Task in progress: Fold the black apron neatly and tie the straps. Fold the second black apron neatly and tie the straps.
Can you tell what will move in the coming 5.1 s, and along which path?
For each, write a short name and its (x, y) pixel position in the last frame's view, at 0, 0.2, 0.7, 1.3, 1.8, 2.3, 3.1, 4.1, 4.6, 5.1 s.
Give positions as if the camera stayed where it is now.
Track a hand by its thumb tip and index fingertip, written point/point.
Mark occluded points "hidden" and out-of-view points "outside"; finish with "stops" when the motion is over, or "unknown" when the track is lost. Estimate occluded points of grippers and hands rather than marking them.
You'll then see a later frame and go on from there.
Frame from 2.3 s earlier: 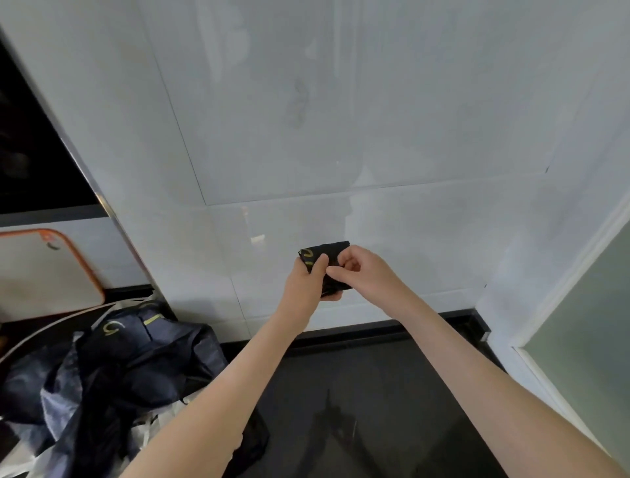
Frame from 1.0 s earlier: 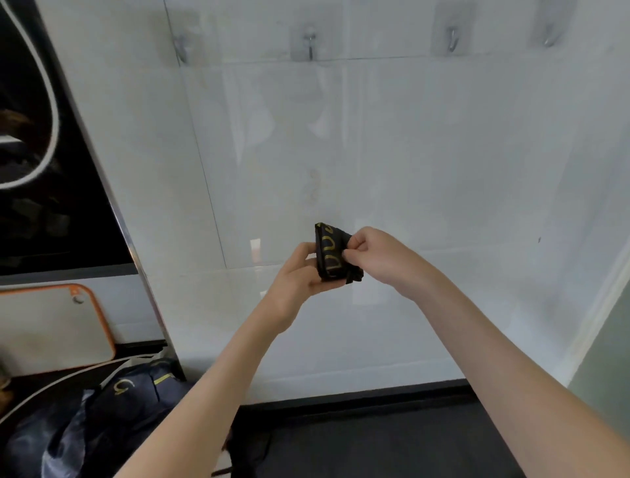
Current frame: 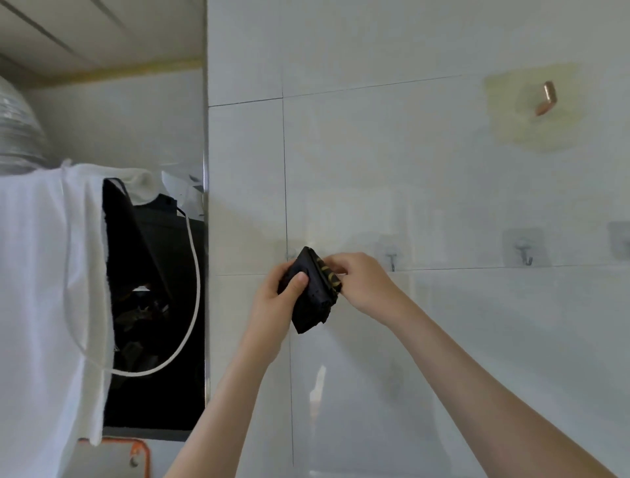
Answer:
folded black apron bundle: (311, 291) (286, 277) (285, 287) (280, 321) stops
left hand: (302, 275)/(308, 263) (275, 261)/(278, 252) (272, 270)/(274, 276) outside outside outside outside unknown
right hand: (327, 275)/(311, 275) (303, 263)/(292, 267) (308, 262)/(293, 266) outside outside outside unknown

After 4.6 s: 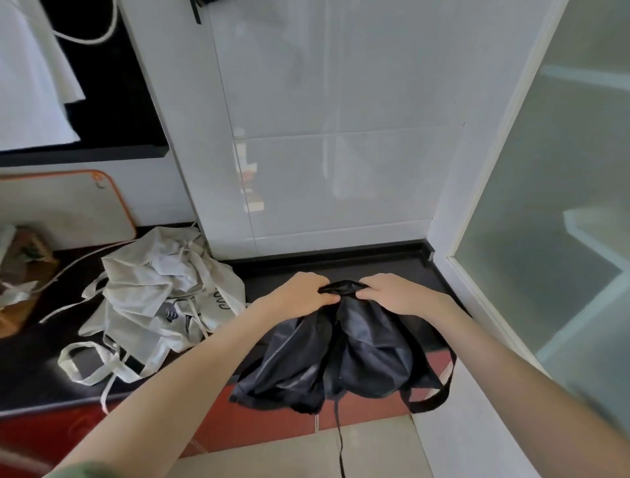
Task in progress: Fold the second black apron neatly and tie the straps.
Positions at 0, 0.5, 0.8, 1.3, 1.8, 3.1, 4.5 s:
black apron with gold lettering: (340, 350) (346, 362) (345, 365) (349, 356) (356, 346) (338, 371) (327, 348)
left hand: (340, 296)/(326, 301) (331, 283)/(331, 294) (338, 272)/(348, 278) (343, 278)/(332, 285) (302, 287)/(304, 289) (286, 337)/(268, 335) (304, 245)/(308, 272)
right hand: (356, 290)/(369, 302) (351, 320)/(342, 272) (347, 320)/(349, 321) (378, 284)/(374, 273) (406, 294)/(394, 288) (442, 310)/(430, 297) (346, 352)/(346, 350)

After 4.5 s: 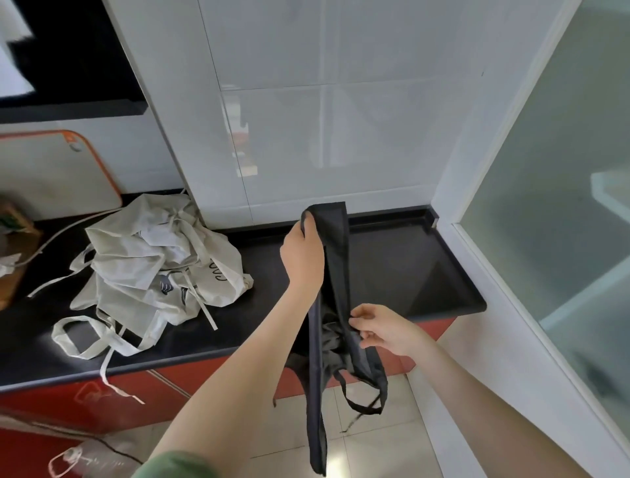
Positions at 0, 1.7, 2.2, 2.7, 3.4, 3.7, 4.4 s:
black apron with gold lettering: (332, 325) (311, 307) (294, 296) (303, 273) (300, 280) (306, 285) (297, 284)
left hand: (306, 215)/(310, 245) (184, 266)/(195, 261) (162, 269)/(165, 263) (176, 243)/(185, 232) (248, 262)/(212, 242) (266, 267)/(244, 238) (212, 298)/(215, 279)
right hand: (349, 325)/(349, 323) (400, 259)/(401, 269) (403, 246)/(392, 243) (387, 185)/(384, 192) (318, 237)/(324, 209) (282, 269)/(284, 249) (285, 273)/(285, 255)

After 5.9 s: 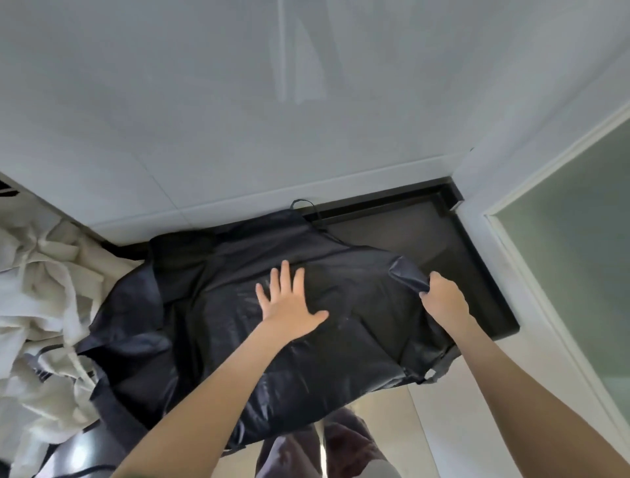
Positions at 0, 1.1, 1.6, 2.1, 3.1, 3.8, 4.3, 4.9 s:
black apron with gold lettering: (285, 330) (333, 315) (347, 310) (353, 302) (352, 299) (332, 308) (343, 305) (343, 307)
left hand: (327, 311)/(299, 265) (370, 297)/(362, 258) (251, 301)/(246, 266) (224, 310)/(211, 277) (207, 315)/(211, 314) (174, 315)/(175, 304) (226, 368)/(226, 322) (218, 428)/(232, 339)
right hand: (422, 291)/(430, 285) (387, 293)/(380, 265) (388, 272)/(384, 251) (309, 310)/(292, 272) (242, 350)/(250, 347) (227, 400)/(192, 385) (254, 387)/(233, 338) (263, 381)/(242, 333)

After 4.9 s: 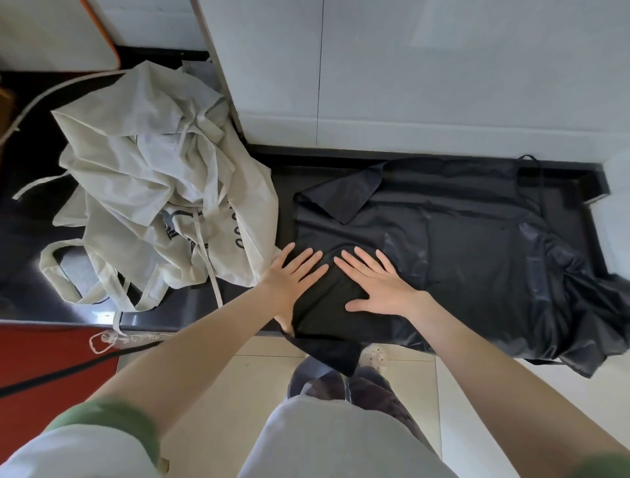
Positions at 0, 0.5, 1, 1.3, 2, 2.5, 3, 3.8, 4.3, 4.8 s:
black apron with gold lettering: (448, 261) (442, 267) (433, 268) (426, 261) (423, 265) (437, 290) (427, 295) (427, 261) (427, 262) (438, 261)
left hand: (297, 328)/(327, 258) (317, 240)/(313, 189) (354, 213)/(347, 191) (333, 207)/(345, 195) (319, 189)/(323, 196) (337, 196)/(342, 201) (354, 229)/(351, 227) (380, 239)/(389, 201) (385, 226)/(376, 199) (310, 262)/(299, 268)
right hand: (346, 304)/(337, 255) (353, 277)/(345, 247) (421, 216)/(419, 182) (419, 191)/(418, 147) (407, 197)/(406, 180) (407, 239)/(410, 244) (464, 249)/(462, 243) (424, 244)/(433, 208) (436, 243)/(443, 219) (377, 306)/(371, 275)

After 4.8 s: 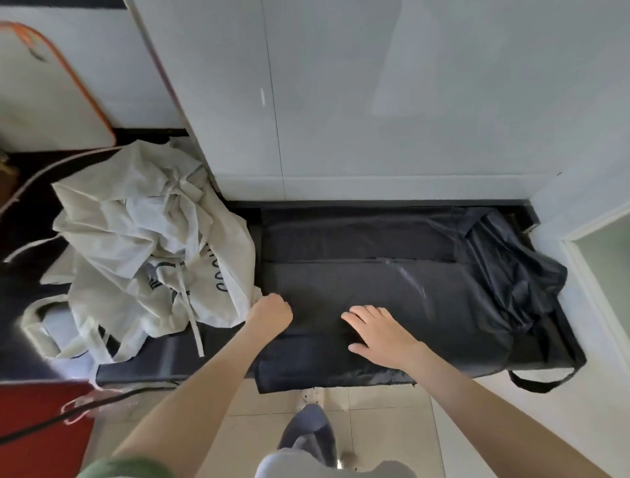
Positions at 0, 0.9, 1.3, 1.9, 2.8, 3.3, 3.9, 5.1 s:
black apron with gold lettering: (399, 291) (413, 309) (411, 282) (399, 274) (401, 269) (397, 278) (399, 279) (409, 286)
left hand: (283, 301)/(275, 308) (280, 324)/(286, 325) unknown
right hand: (348, 338)/(341, 310) (318, 400)/(317, 322) (406, 327)/(412, 305) (465, 305)/(481, 300) (449, 293)/(434, 308) (440, 309)/(447, 278) (394, 297)/(394, 264) (325, 290)/(326, 290)

